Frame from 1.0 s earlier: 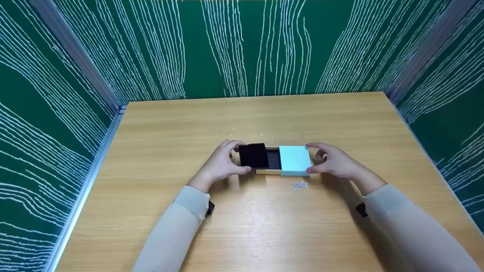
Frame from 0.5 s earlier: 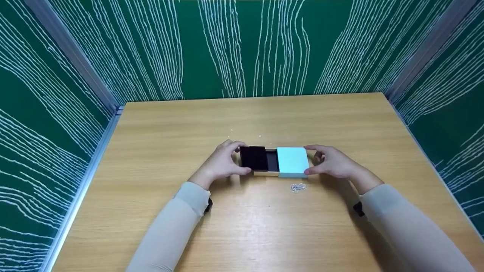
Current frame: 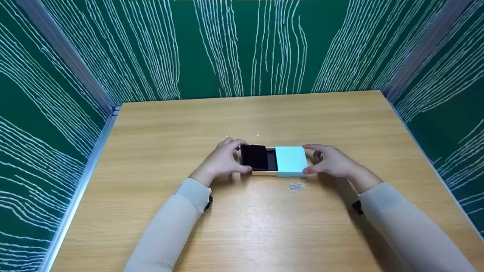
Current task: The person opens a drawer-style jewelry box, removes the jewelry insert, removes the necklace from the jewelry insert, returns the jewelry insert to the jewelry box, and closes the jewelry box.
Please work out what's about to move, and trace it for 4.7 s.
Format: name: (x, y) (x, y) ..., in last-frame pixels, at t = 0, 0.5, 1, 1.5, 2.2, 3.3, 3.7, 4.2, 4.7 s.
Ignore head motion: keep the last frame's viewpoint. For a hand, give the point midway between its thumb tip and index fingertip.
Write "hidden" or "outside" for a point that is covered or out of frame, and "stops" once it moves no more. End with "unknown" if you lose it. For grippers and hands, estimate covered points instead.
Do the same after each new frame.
black jewelry insert pad: (254, 157) (257, 159) (261, 159) (263, 159) (265, 160) stops
left hand: (260, 155) (263, 157) (267, 158) (263, 153) (267, 157) (262, 157) (263, 158) (266, 159) (269, 159)

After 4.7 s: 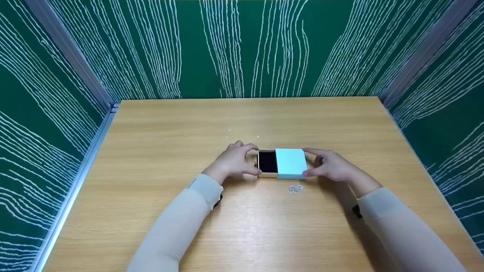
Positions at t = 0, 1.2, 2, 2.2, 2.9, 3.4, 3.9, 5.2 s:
left hand: (269, 160) (277, 159) (280, 160) (279, 160) (283, 160) (284, 161) stops

